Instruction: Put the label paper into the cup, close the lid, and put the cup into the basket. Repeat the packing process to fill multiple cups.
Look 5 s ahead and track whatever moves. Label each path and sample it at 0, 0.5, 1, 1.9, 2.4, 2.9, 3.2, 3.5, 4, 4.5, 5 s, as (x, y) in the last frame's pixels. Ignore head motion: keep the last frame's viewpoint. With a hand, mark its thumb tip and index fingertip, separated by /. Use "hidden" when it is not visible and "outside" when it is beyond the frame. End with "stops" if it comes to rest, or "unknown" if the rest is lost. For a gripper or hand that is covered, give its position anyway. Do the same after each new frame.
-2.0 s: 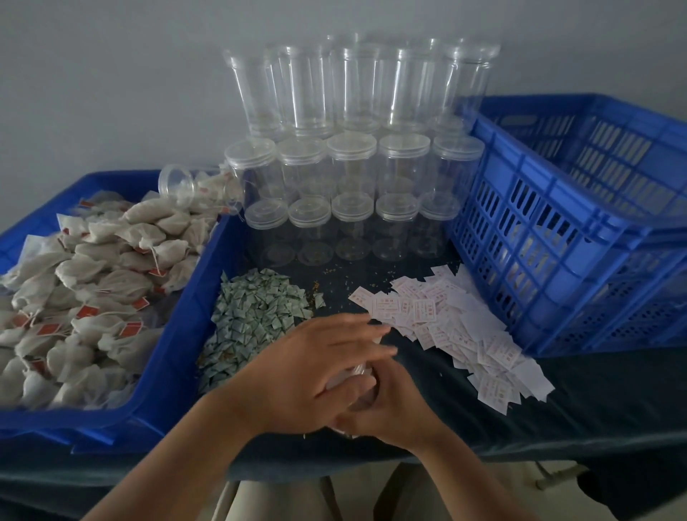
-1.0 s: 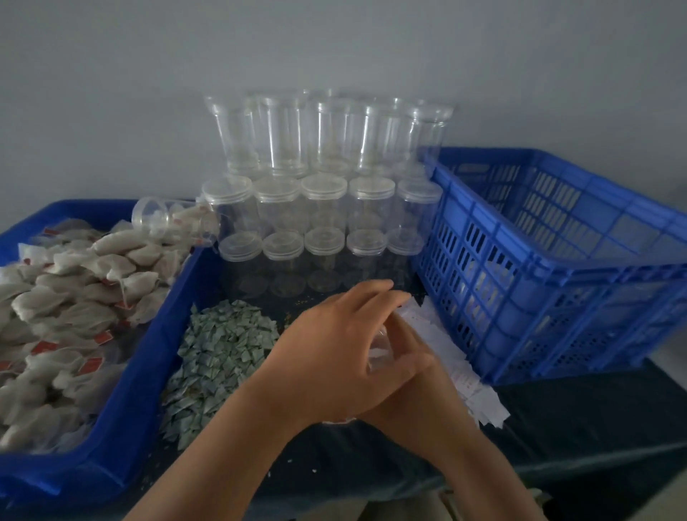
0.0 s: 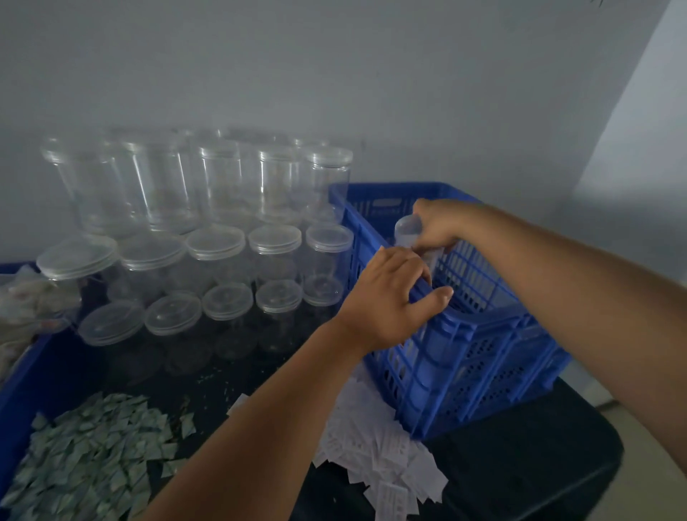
clear plastic jar: (34, 306) (34, 306) (34, 306) (34, 306) (32, 292) outside (209, 496) hidden hidden hidden (210, 515)
clear round lid: outside outside outside outside outside outside (166, 455) hidden hidden hidden outside
left hand: (439, 288)/(418, 289) (440, 291)/(419, 291) (444, 289)/(424, 263) outside (9, 266)/outside outside outside/(187, 464) unknown

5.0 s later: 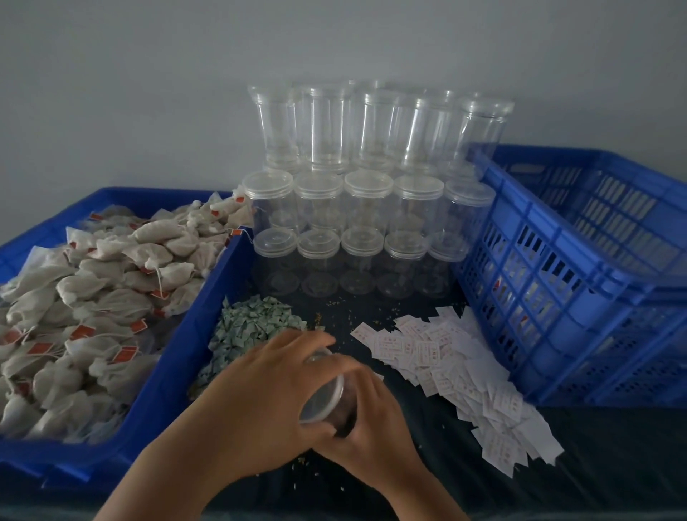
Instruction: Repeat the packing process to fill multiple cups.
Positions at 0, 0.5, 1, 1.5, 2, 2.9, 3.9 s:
clear plastic jar: (339, 403) (383, 359) (379, 359) (358, 369) (349, 370) (335, 376) (335, 379)
clear round lid: (320, 389) (279, 336) (329, 382) (322, 383) stops
bunch of white tea bags: hidden hidden hidden (151, 265) (124, 250) (217, 204) (344, 299)
left hand: (350, 434)/(363, 348) (267, 299)/(287, 289) (323, 369)/(318, 350) (178, 291)/(182, 259) (123, 236)/(123, 253) (215, 205)/(214, 188) (337, 278)/(352, 293)
right hand: (302, 426)/(329, 360) (342, 386)/(393, 336) (338, 398)/(397, 333) (318, 420)/(365, 338) (316, 429)/(353, 343) (306, 427)/(343, 341) (310, 423)/(353, 339)

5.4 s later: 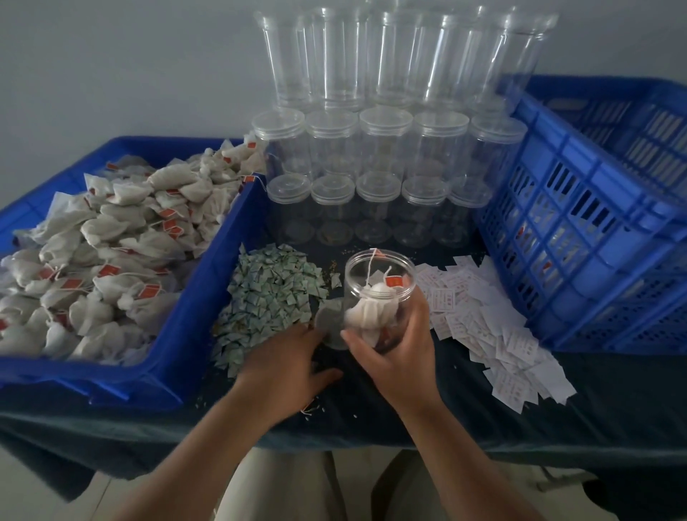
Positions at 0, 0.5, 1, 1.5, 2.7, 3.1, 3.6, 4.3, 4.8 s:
clear plastic jar: (378, 301) (381, 299) (367, 304) (373, 307) (362, 309) (354, 313) (356, 319) (354, 318) (367, 305)
bunch of white tea bags: (374, 312) (377, 309) (366, 317) (371, 330) (363, 330) (355, 334) (359, 342) (358, 340) (368, 327)
white tea bag with red tag: hidden (277, 365) (255, 249) (371, 316) hidden hidden hidden hidden hidden
white tea bag with red tag: hidden hidden hidden hidden (148, 195) (332, 255) (351, 295) (352, 319) (354, 292)
left hand: (342, 366)/(332, 334) (280, 364)/(289, 332) (256, 242)/(256, 244) (370, 252)/(381, 267) (158, 194)/(143, 198) (350, 274)/(355, 232) (372, 258)/(357, 266) (357, 280)/(368, 293) (299, 310)/(299, 309)
right hand: (347, 331)/(398, 279) (352, 328)/(399, 282) (341, 337)/(382, 285) (342, 337)/(389, 282) (335, 344)/(378, 281) (328, 350)/(373, 282) (331, 350)/(373, 282) (329, 351)/(363, 291) (339, 339)/(389, 277)

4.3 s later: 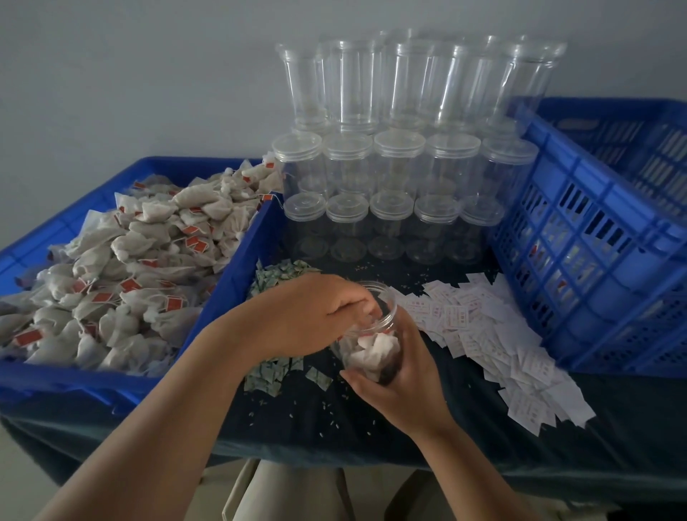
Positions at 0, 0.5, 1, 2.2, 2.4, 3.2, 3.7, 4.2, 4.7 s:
clear plastic jar: (369, 334) (382, 322) (379, 323) (479, 327) (477, 328) (464, 341) (462, 341) (414, 366) (439, 364)
clear round lid: (345, 340) (345, 340) (345, 340) (345, 340) (345, 340) (345, 340) (350, 341) (415, 318) (435, 337)
bunch of white tea bags: (372, 357) (383, 344) (380, 346) (477, 349) (476, 350) (463, 362) (463, 362) (413, 383) hidden
white tea bag with red tag: (367, 335) (369, 308) (365, 311) (468, 309) (466, 310) (455, 316) (448, 321) hidden hidden
small green paper packet: hidden (314, 329) (353, 270) hidden hidden hidden hidden hidden hidden
white label paper: hidden hidden hidden (394, 341) (393, 341) (471, 326) hidden hidden hidden
left hand: (373, 298)/(383, 310) (314, 325)/(314, 324) (353, 264)/(355, 260) (401, 351)/(392, 322) (402, 346)/(395, 341) (486, 310)/(457, 281) (360, 341)/(339, 317) (447, 351)/(439, 293) (466, 371)/(452, 299)
right hand: (344, 367)/(377, 308) (355, 355)/(404, 295) (353, 357)/(398, 298) (442, 355)/(495, 320) (440, 358)/(493, 321) (435, 367)/(487, 313) (433, 370)/(486, 313) (387, 393)/(416, 327) (398, 386)/(428, 331)

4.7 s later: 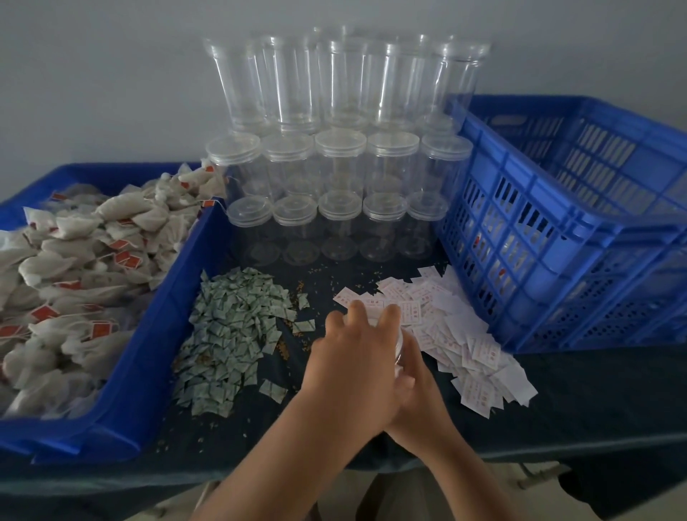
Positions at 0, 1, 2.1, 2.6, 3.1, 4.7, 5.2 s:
clear plastic jar: (391, 363) (387, 365) hidden (371, 388) (647, 127) hidden hidden
clear round lid: (381, 338) (387, 343) (387, 353) (382, 348) outside hidden hidden
bunch of white tea bags: hidden hidden hidden (364, 405) (602, 160) hidden hidden
left hand: (416, 367)/(398, 297) (428, 379)/(437, 314) (413, 358)/(413, 337) (405, 284)/(413, 284) (499, 192)/(497, 187) (597, 242)/(570, 216) (430, 233)/(423, 255)
right hand: (352, 390)/(378, 330) (349, 398)/(366, 337) (349, 400)/(367, 343) (353, 367)/(361, 304) (677, 102)/outside (495, 132)/(510, 123) (430, 217)/(428, 230)

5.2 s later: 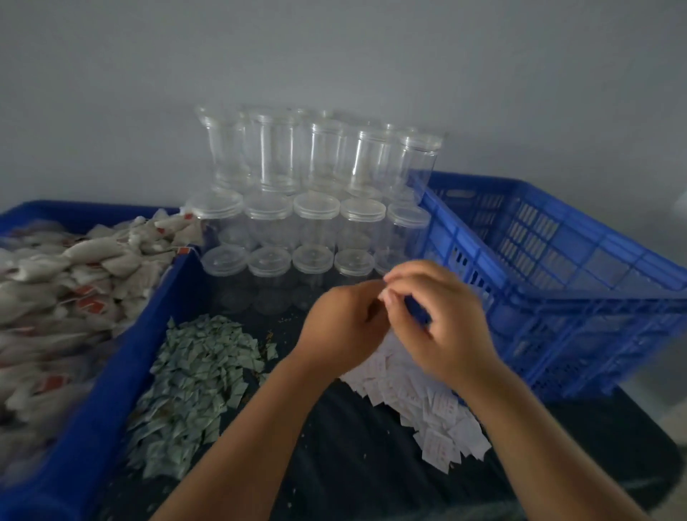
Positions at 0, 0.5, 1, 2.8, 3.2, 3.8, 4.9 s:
clear plastic jar: (220, 233) (220, 233) (210, 234) hidden hidden (316, 388) (327, 394)
clear round lid: (214, 203) (214, 203) (207, 206) (303, 388) (296, 407) (235, 360) (278, 415)
left hand: (389, 298)/(383, 317) (272, 384)/(261, 412) (271, 389)/(256, 409) (340, 378)/(314, 351) (320, 465)/(332, 354) (265, 346)/(247, 344) (121, 277)/(136, 267)
right hand: (389, 287)/(387, 297) (269, 273)/(290, 241) (184, 226)/(214, 195) unknown

